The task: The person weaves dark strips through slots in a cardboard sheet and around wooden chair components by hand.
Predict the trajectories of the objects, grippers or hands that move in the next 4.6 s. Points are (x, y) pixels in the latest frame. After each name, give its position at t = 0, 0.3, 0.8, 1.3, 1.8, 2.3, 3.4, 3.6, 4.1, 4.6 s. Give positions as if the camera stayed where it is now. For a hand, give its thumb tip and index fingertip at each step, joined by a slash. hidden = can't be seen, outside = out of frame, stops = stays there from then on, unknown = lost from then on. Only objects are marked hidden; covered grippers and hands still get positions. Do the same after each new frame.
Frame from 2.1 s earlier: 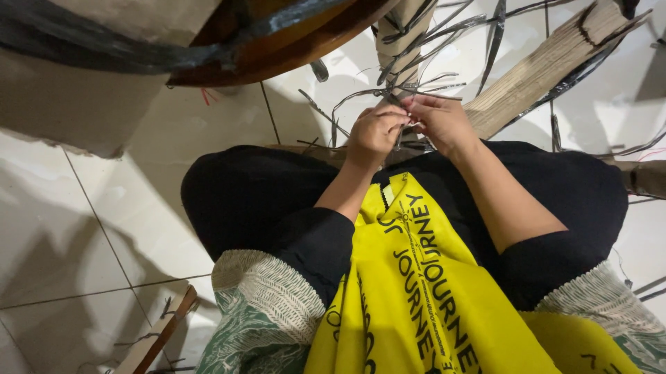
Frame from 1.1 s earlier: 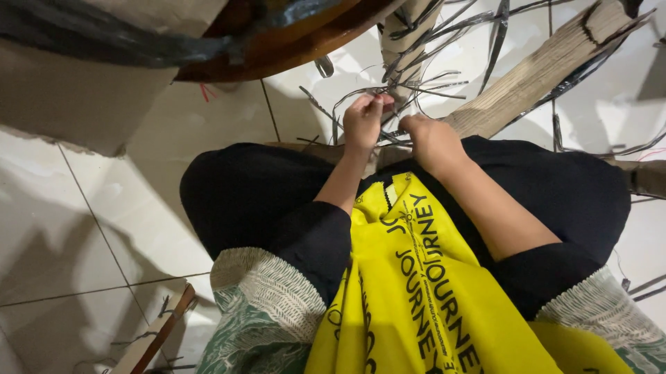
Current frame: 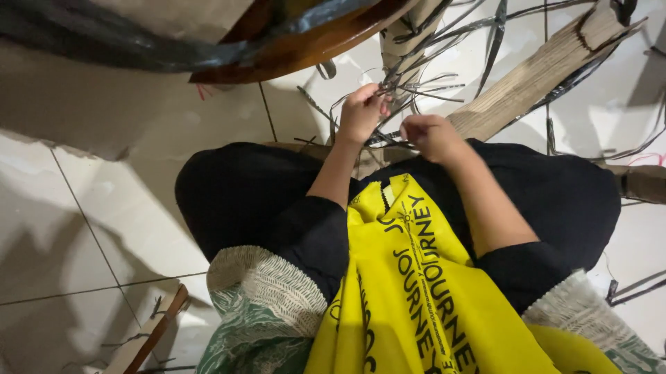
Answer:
left hand: (381, 97)/(392, 101) (374, 97)/(381, 92) (373, 86)/(382, 83) (394, 98)/(389, 114) (401, 101)/(393, 119) (392, 98)/(394, 112) (391, 98)/(392, 113) (391, 100)/(392, 112) (394, 100)/(395, 103) (405, 102)/(399, 98)
right hand: (417, 136)/(405, 137) (416, 143)/(405, 142) (432, 88)/(435, 82) (433, 89)/(432, 76) (437, 105)/(430, 94) (440, 97)/(435, 85) (405, 109)/(402, 114) (410, 116)/(401, 118) (418, 100)/(415, 101) (392, 131)/(392, 133)

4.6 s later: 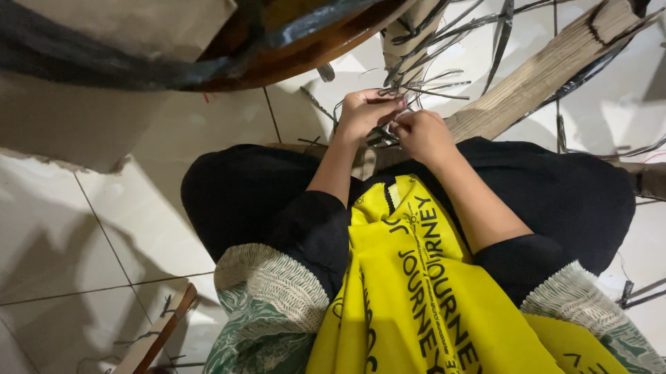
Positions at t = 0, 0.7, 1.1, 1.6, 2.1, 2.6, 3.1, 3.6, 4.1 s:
black plastic strip: (402, 106) (400, 101) (400, 97) (401, 94) (397, 95) (401, 96) (403, 95) (406, 91) (409, 91)
left hand: (408, 99)/(402, 96) (401, 101)/(399, 97) (395, 101)/(396, 97) (397, 97)/(389, 108) (403, 102)/(393, 107) (404, 105)/(395, 96) (398, 96)/(392, 95) (392, 93)/(387, 93) (391, 94)/(388, 93)
right hand: (396, 130)/(396, 131) (396, 107)/(399, 102) (395, 104)/(398, 99) (397, 101)/(401, 96) (400, 97)/(399, 95) (403, 97)/(402, 98) (409, 97)/(410, 98) (432, 92)/(431, 95) (436, 90)/(438, 92)

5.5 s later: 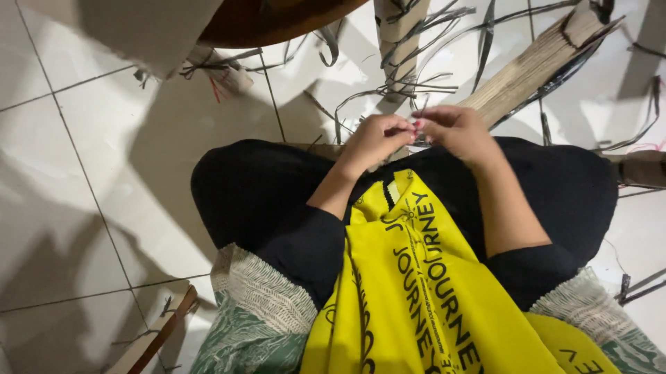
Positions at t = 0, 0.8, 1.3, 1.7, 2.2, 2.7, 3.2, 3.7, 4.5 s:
wooden chair with cardboard-covered seat: (250, 19) (250, 19) outside outside outside outside outside outside outside
black plastic strip: (414, 125) (449, 133) (446, 94) (329, 141) (190, 113) (176, 114) (154, 125) (207, 118) (319, 94)
left hand: (414, 140)/(415, 135) (366, 141)/(368, 126) (292, 61)/(288, 43) (139, 96)/(153, 82) (66, 95)/(81, 87) (67, 93)/(81, 83) (37, 94)/(53, 82) (132, 158)/(107, 157) (269, 88)/(255, 58)
right hand: (414, 126)/(416, 117) (477, 62)/(468, 61) outside/(411, 7) (284, 82)/(291, 46) (178, 115)/(182, 74) (166, 117)/(175, 79) (146, 127)/(156, 99) (268, 115)/(269, 112) outside

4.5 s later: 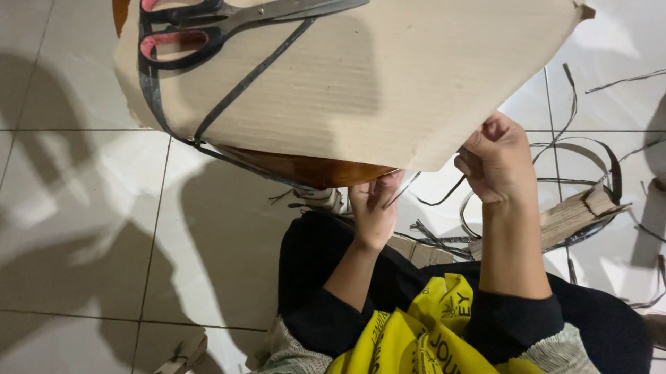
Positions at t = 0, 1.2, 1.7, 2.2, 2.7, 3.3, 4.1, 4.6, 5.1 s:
wooden chair with cardboard-covered seat: (343, 78) (386, 88) (355, 85) (338, 115) (310, 130) stops
black plastic strip: (442, 197) (419, 245) (322, 201) (398, 228) (446, 245) (423, 230) (497, 194) (558, 258) (501, 254)
left hand: (388, 181)/(379, 158) (351, 196)/(362, 187) (282, 181)/(290, 166) (299, 181)/(303, 171) (431, 240)/(429, 233) (424, 290)/(417, 275) (466, 238)/(463, 232) (472, 256)/(484, 248) (488, 251)/(498, 240)
right hand: (457, 123)/(466, 128) (441, 182)/(450, 180) (345, 191)/(371, 188) (343, 215)/(355, 196) (481, 239)/(488, 237) (436, 239)/(441, 233) (490, 205)/(489, 205) (556, 263)/(557, 270) (536, 200)/(557, 217)

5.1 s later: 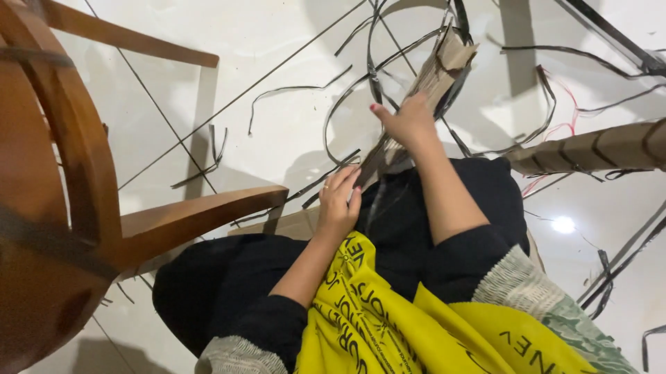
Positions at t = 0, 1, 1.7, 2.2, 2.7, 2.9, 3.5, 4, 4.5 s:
black plastic strip: (379, 177) (363, 151) (295, 200) (235, 213) (268, 207) (270, 210) (246, 173) (200, 207) (197, 229)
long folded cardboard piece: (416, 109) (332, 114) (272, 187) (226, 232) (202, 229) (208, 225) (217, 218) (194, 239) (178, 259)
left hand: (359, 188)/(362, 170) (331, 230)/(341, 231) (219, 265)/(210, 271) (202, 254)/(196, 257) (191, 246)/(173, 251) (199, 240)/(179, 244) (213, 231)/(206, 233) (191, 248)/(193, 243) (191, 235)/(212, 221)
right hand: (375, 105)/(415, 101) (324, 163)/(335, 157) (261, 219)/(256, 203) (223, 219)/(217, 192) (260, 225)/(227, 208) (250, 208)/(236, 211) (263, 197)/(251, 187) (201, 205)/(198, 213) (167, 215)/(152, 221)

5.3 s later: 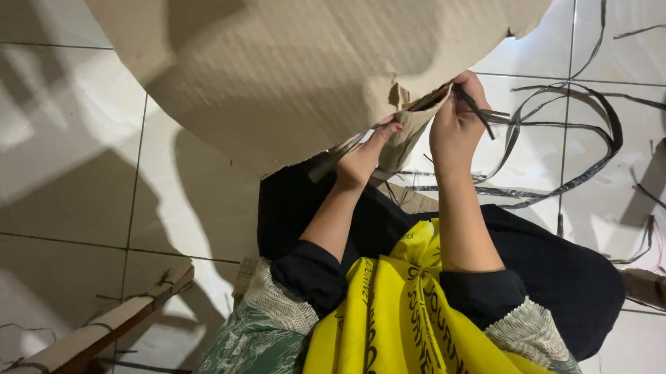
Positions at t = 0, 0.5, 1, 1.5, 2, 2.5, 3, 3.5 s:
black plastic strip: (463, 99) (452, 130) (451, 117) (443, 123) (445, 121) (439, 121) (431, 124) (427, 134)
long folded cardboard piece: (411, 130) (431, 110) (442, 103) (429, 115) stops
left hand: (401, 131)/(387, 128) (429, 136)/(430, 135) (432, 125)/(432, 118) (434, 162)/(452, 159) (436, 200)/(438, 188) (428, 137)/(433, 125) (418, 141)/(428, 134) (432, 153)/(437, 139)
right hand: (451, 81)/(440, 83) (454, 93)/(462, 94) (436, 128)/(441, 136) (454, 118)/(451, 126) (454, 117)/(457, 133) (437, 116)/(454, 119) (431, 134)/(430, 135) (440, 130)/(430, 142)

